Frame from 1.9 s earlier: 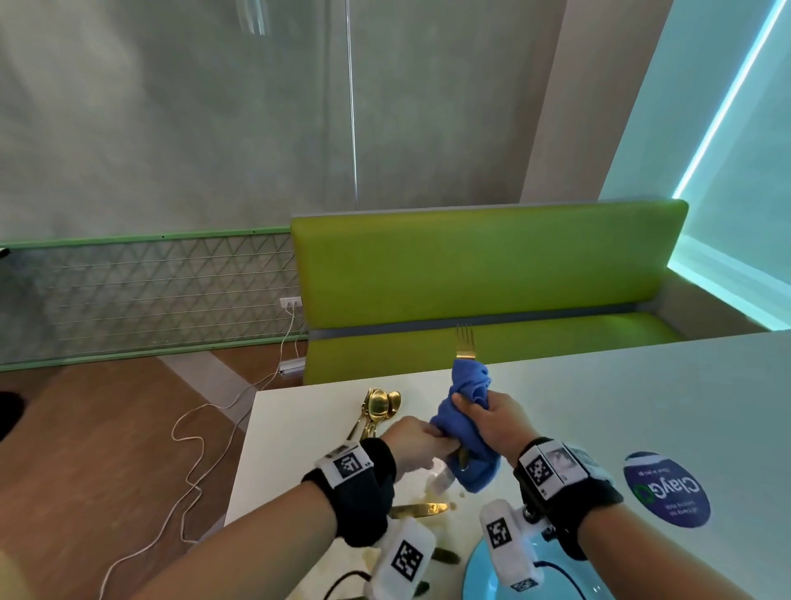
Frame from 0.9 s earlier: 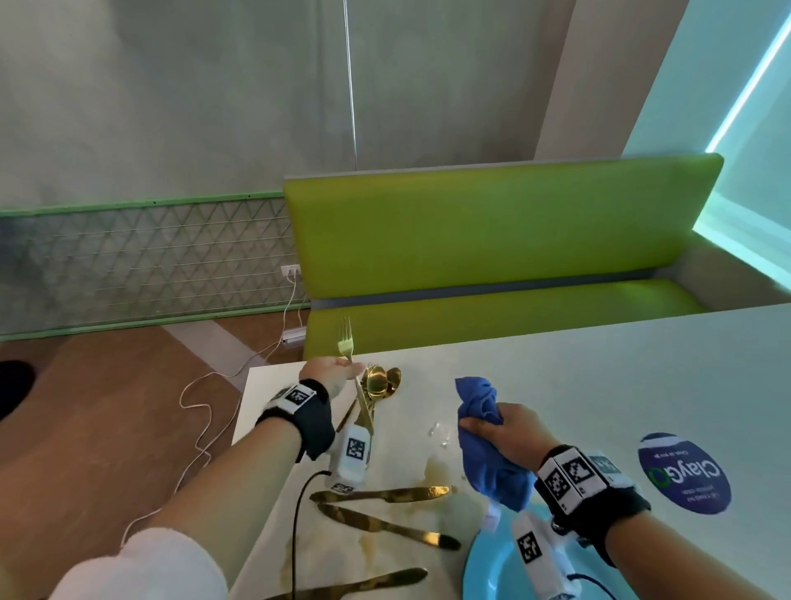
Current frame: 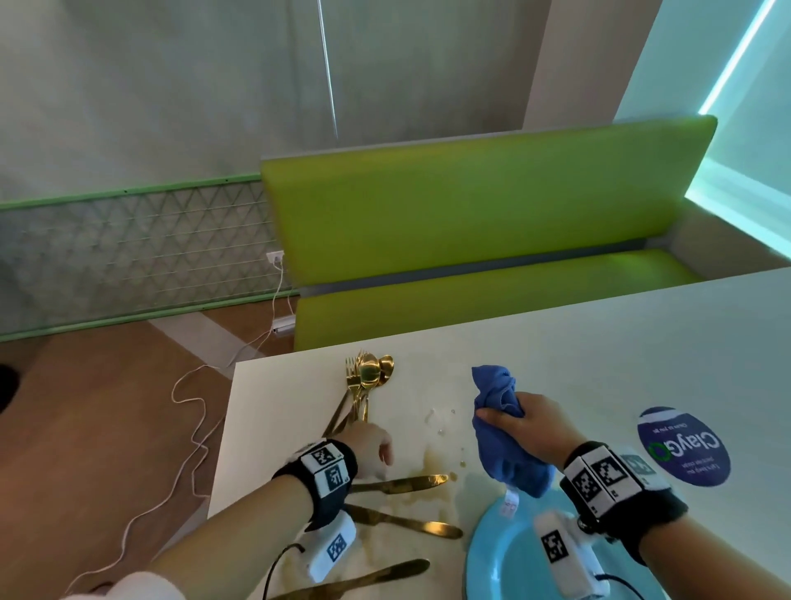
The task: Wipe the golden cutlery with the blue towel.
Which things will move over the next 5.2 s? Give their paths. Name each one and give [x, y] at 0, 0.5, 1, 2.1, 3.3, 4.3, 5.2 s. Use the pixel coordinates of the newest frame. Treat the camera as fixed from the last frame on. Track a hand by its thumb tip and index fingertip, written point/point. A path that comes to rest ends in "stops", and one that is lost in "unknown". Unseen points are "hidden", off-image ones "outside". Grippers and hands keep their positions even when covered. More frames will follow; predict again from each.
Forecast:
blue towel: [504, 433] [521, 456] [507, 434] [523, 377] [477, 457] [534, 438] [548, 459]
golden knife: [388, 486] [379, 497] [392, 448] [553, 400] [409, 383] [331, 396] [325, 415]
golden knife: [395, 521] [395, 521] [395, 521] [395, 521] [395, 521] [395, 521] [403, 547]
left hand: [389, 470]/[390, 459] [367, 482]/[361, 459] [389, 445]/[385, 447] [494, 380]/[503, 387] [399, 357]/[405, 368] [371, 411]/[366, 408] [394, 534]/[406, 503]
right hand: [479, 407]/[510, 429] [494, 428]/[526, 451] [500, 398]/[504, 427] [514, 332]/[519, 342] [450, 446]/[472, 448] [507, 421]/[526, 427] [520, 435]/[545, 447]

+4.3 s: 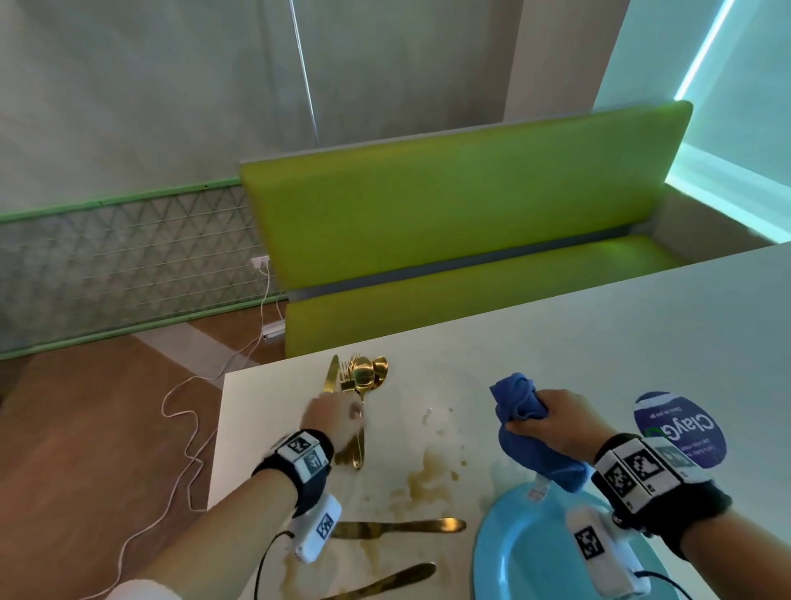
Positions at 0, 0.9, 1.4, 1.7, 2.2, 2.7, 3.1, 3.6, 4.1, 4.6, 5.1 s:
blue towel: [534, 433] [550, 454] [553, 455] [531, 446] [486, 464] [554, 456] [551, 344] [470, 355] [482, 412] [436, 435] [489, 429]
golden knife: [393, 527] [400, 536] [398, 530] [429, 444] [467, 415] [458, 412] [448, 401] [486, 354] [469, 375] [382, 388] [294, 396]
left hand: [368, 416]/[362, 413] [398, 540]/[408, 507] [401, 523]/[401, 515] [423, 419]/[421, 415] [455, 401]/[457, 395] [393, 365]/[394, 346] [405, 401]/[407, 409] [469, 412]/[467, 419] [424, 381]/[428, 384] [394, 361]/[395, 363] [304, 410]/[288, 413]
right hand: [506, 418]/[525, 423] [520, 431]/[546, 443] [521, 429]/[551, 442] [509, 419]/[551, 445] [464, 434]/[481, 456] [522, 430]/[547, 443] [538, 302]/[547, 327] [464, 326]/[461, 349] [462, 363]/[480, 401] [411, 418]/[417, 426] [467, 406]/[489, 420]

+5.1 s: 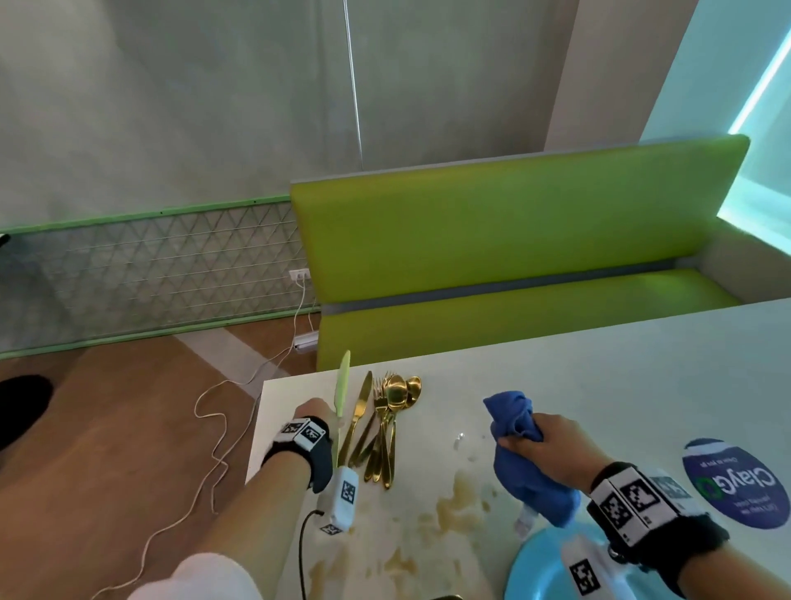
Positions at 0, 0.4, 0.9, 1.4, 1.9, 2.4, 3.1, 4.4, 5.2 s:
blue towel: [528, 460] [548, 464] [541, 462] [559, 489] [546, 481] [492, 485] [594, 470] [522, 451] [501, 485]
golden knife: [337, 408] [354, 416] stops
golden knife: outside outside outside outside [410, 486] [467, 423] [479, 425] [527, 393] [436, 393]
left hand: [339, 423]/[323, 425] [349, 429]/[330, 424] [399, 544]/[399, 523] outside/[389, 586] [416, 477]/[414, 469] [463, 427]/[464, 425] [420, 404]/[428, 393] [520, 470]/[523, 478] [434, 381]/[433, 393]
right hand: [504, 435]/[528, 451] [526, 440]/[556, 457] [517, 434]/[550, 454] [533, 457]/[569, 481] [521, 450]/[557, 481] [470, 441]/[486, 470] [558, 442]/[585, 461] [505, 399]/[521, 433] [471, 464]/[480, 475]

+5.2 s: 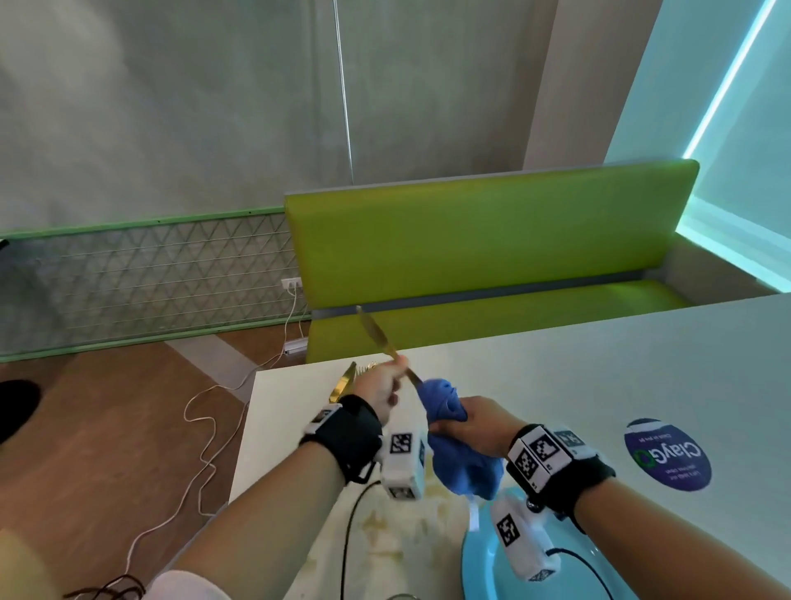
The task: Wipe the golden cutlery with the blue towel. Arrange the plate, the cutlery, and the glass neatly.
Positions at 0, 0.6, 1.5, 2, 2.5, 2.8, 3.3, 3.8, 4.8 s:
blue towel: [457, 442] [497, 438] [439, 398] [381, 432] [322, 467] [307, 486] [281, 502] [272, 582] [296, 535]
golden knife: [405, 369] [333, 407] hidden hidden hidden hidden hidden [339, 416] [339, 416]
left hand: [405, 361]/[403, 369] [334, 426]/[319, 426] [425, 367]/[429, 383] [372, 413]/[384, 401] [312, 447]/[321, 431] [267, 499]/[269, 458] [224, 497]/[212, 485] outside/[225, 560] [304, 478]/[302, 466]
right hand: [432, 424]/[441, 436] [471, 409]/[493, 431] [463, 339]/[416, 365] [411, 438]/[385, 409] [355, 469]/[351, 432] [343, 497]/[352, 478] [308, 480]/[306, 470] [303, 566]/[304, 547] [394, 445]/[387, 445]

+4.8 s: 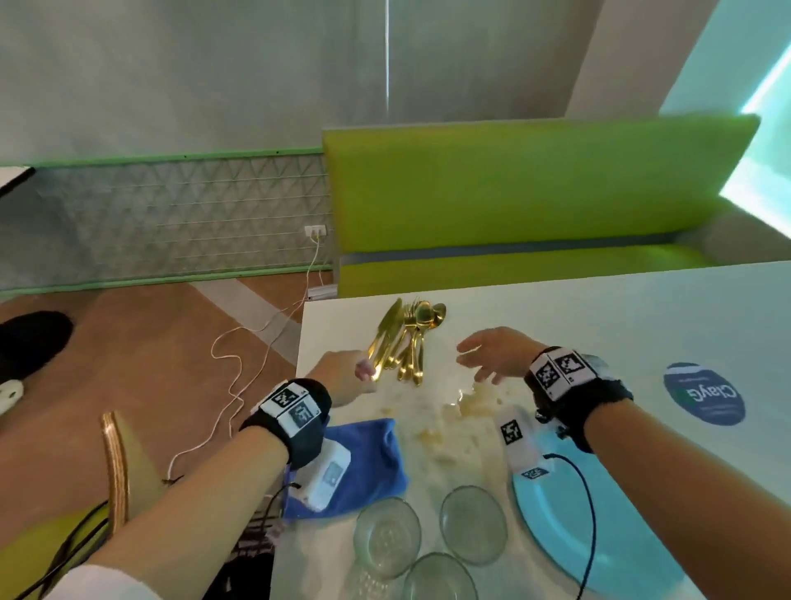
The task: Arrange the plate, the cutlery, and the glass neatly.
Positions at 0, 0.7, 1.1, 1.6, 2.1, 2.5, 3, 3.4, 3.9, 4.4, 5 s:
light blue plate: [606, 510] [583, 499] [621, 482] [727, 403] [741, 408] [741, 410] outside outside outside outside outside
light blue plate: hidden hidden hidden hidden [711, 408] [703, 401] [686, 382] [638, 343] [658, 357] [674, 376] [695, 424]
light blue plate: hidden hidden hidden hidden [726, 413] [721, 405] [701, 384] [653, 349] [675, 363] [692, 383] [665, 396]
left hand: [378, 385]/[374, 376] [597, 377]/[597, 377] [597, 386]/[584, 396] [672, 343]/[694, 368] [675, 353]/[676, 364] [679, 348]/[680, 358] [678, 351]/[661, 350] [631, 333]/[610, 334] [652, 335]/[641, 340] [669, 347]/[653, 354] [638, 338]/[622, 360]
right hand: [465, 361]/[457, 361] [660, 503]/[674, 517] [695, 467]/[699, 482] outside outside outside outside outside outside outside outside

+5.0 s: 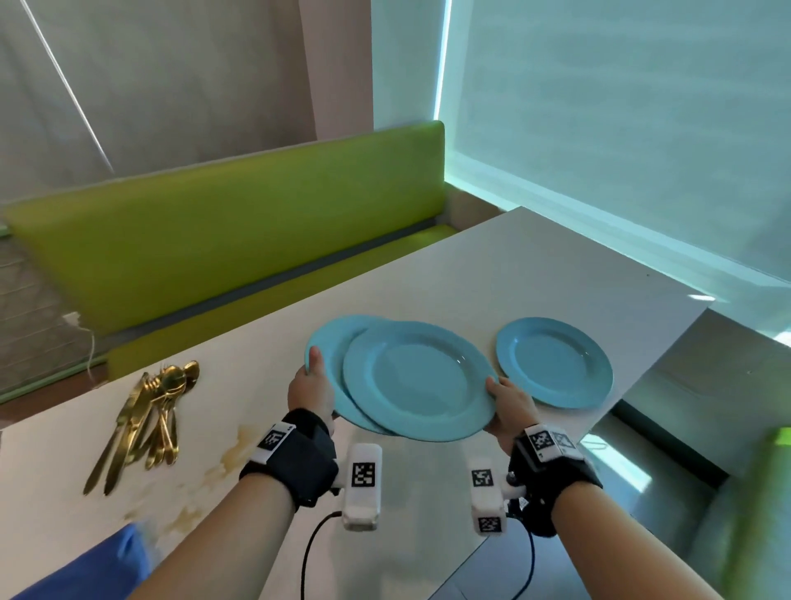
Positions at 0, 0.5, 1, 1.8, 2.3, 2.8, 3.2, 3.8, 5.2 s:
light blue plate: [419, 380] [434, 452] [429, 462] [423, 444] stops
light blue plate: [373, 374] [270, 386] [285, 397] [384, 308] [404, 300] stops
bunch of golden spoons and forks: [163, 413] [163, 413] [163, 413] [163, 413] [163, 413] [163, 413] [163, 413] [163, 404] [185, 403]
left hand: [314, 340]/[326, 360] [185, 378]/[206, 387] [198, 388]/[223, 394] [299, 301]/[304, 323] [277, 320]/[278, 332] [271, 333]/[271, 342] [184, 342]/[183, 355] [179, 408]/[142, 405] [180, 413]/[173, 412]
right hand: [485, 380]/[476, 374] [479, 486]/[481, 476] [443, 499]/[448, 497] [433, 319]/[426, 316] [429, 310]/[430, 315] [413, 292]/[422, 309] [395, 297]/[406, 300] [415, 375]/[412, 368] [411, 390]/[406, 386]

